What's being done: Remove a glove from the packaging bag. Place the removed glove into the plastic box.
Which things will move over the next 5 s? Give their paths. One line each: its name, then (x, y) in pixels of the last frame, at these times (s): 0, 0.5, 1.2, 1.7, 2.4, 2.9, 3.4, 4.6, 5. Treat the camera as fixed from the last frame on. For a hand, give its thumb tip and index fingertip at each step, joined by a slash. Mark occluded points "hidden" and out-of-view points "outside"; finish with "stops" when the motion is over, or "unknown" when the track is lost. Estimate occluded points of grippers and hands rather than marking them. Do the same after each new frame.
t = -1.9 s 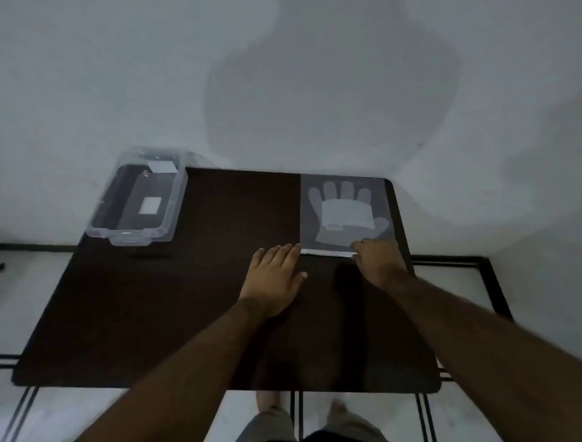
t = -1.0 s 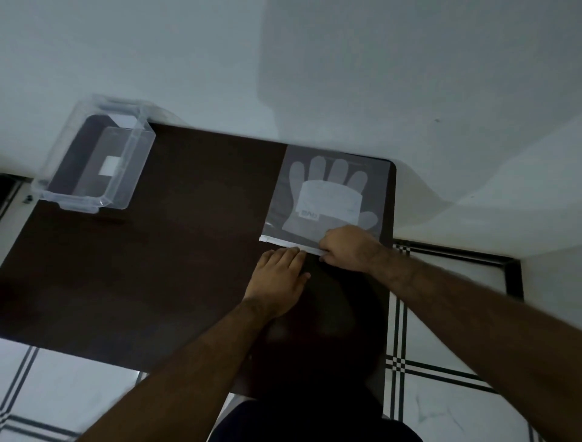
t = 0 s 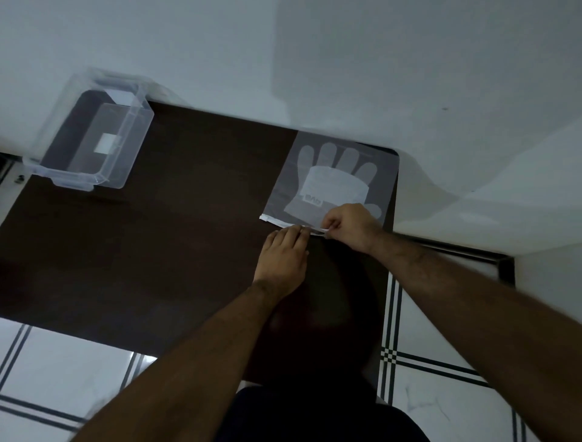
translucent zip packaging bag: (334, 189) (336, 188) (338, 184) (337, 185) (334, 185) (318, 203) stops
clear disposable plastic glove: (332, 191) (332, 191) (333, 186) (331, 185) (313, 241) (289, 296) (284, 298) (290, 298) (289, 297)
left hand: (304, 252)/(305, 229) (309, 241)/(309, 229) (320, 224)/(320, 223) (317, 224)/(316, 221) (299, 282)/(299, 282) (270, 347)/(267, 350) (252, 363)/(259, 346) (208, 326)/(213, 319) (223, 318)/(228, 313)
right hand: (328, 235)/(324, 232) (332, 211)/(333, 212) (332, 205)/(334, 207) (330, 189)/(331, 177) (325, 196)/(325, 175) (296, 249)/(299, 226) (275, 330)/(280, 292) (232, 323)/(236, 324) (245, 321)/(245, 325)

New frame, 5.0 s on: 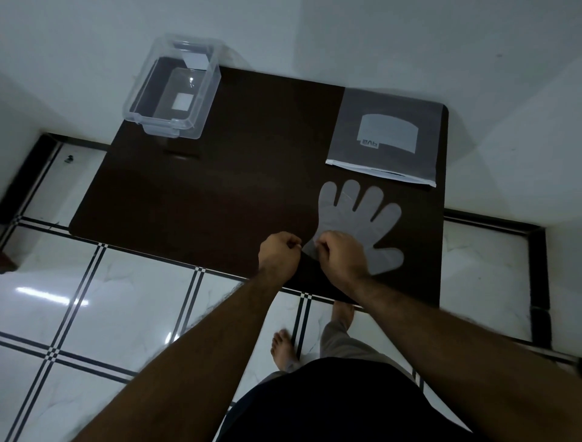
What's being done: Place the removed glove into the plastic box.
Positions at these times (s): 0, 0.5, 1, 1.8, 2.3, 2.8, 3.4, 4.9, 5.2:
clear disposable plastic glove: (352, 231) (353, 232) (354, 228) (404, 214) (469, 183) (449, 140) (293, 92) outside outside
clear disposable plastic glove: hidden hidden (336, 252) (353, 239) (355, 241) (342, 242) stops
left hand: (297, 246)/(300, 242) (311, 246)/(311, 252) (329, 249)/(328, 242) (344, 250)/(342, 243) (362, 225)/(357, 223) (433, 98)/(449, 61) outside/(249, 7) outside outside
right hand: (320, 243)/(320, 248) (317, 242)/(320, 246) (348, 229)/(347, 232) (437, 188)/(429, 189) (479, 115)/(473, 122) (460, 40)/(457, 46) (341, 71)/(339, 63) outside outside

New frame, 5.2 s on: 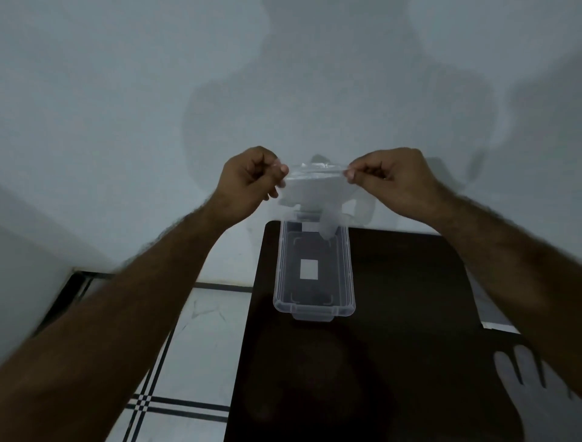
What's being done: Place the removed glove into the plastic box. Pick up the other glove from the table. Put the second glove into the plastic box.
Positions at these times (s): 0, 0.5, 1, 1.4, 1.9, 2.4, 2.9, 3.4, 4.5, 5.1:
clear disposable plastic glove: (320, 196) (309, 217) (316, 252) (313, 267) (311, 266) (312, 266) (313, 272) stops
clear disposable plastic glove: (544, 403) (544, 403) (544, 403) (544, 403) (544, 403) (544, 403) (544, 403) (553, 417) (579, 418) (575, 390)
left hand: (282, 168)/(277, 174) (287, 233)/(284, 234) (295, 269)/(294, 264) (297, 291)/(295, 288) unknown
right hand: (351, 175)/(347, 171) (338, 241)/(334, 237) (337, 281)/(337, 282) (335, 304)/(336, 296) (323, 288)/(314, 278) (325, 285)/(321, 272) (486, 425)/(477, 414) outside outside outside

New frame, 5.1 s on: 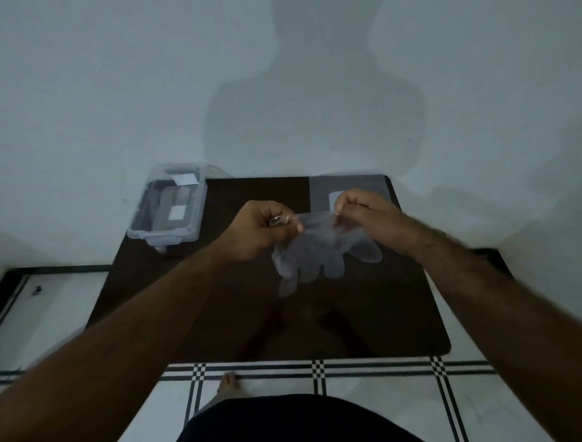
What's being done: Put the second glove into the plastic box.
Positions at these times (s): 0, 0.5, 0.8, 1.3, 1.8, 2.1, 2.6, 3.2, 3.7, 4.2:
clear disposable plastic glove: (318, 246) (193, 212) (160, 186) (156, 149) (156, 143) (174, 172) (184, 203) (181, 210) stops
left hand: (296, 227)/(294, 227) (135, 168)/(138, 166) (98, 142)/(99, 148) (92, 109)/(95, 115) (116, 150)/(119, 154) (144, 184)/(145, 184) (157, 212)/(161, 212) (160, 222)/(160, 227) (155, 226)/(151, 231) (153, 221)/(149, 228)
right hand: (340, 210)/(337, 219) (181, 161)/(181, 158) (141, 140)/(140, 136) (128, 102)/(137, 101) (150, 154)/(152, 152) (166, 185)/(173, 187) (187, 224)/(185, 222) (176, 228)/(184, 227) (187, 233)/(184, 230) (183, 232)/(183, 226)

